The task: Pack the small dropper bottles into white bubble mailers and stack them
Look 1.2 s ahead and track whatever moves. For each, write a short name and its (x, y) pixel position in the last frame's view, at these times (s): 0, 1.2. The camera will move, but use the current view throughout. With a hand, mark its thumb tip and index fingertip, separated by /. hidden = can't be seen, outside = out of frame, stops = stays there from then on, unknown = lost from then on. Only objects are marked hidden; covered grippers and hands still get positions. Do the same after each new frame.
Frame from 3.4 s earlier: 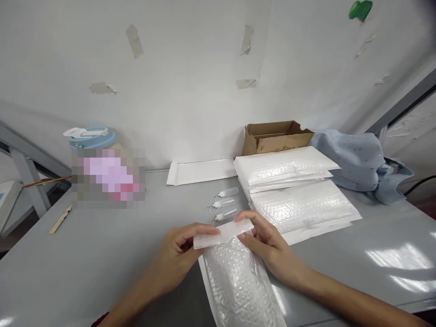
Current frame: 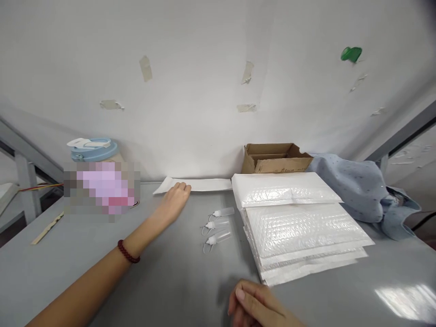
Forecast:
white bubble mailer: (198, 185) outside
left hand: (190, 195)/(191, 191) (202, 296)/(194, 295)

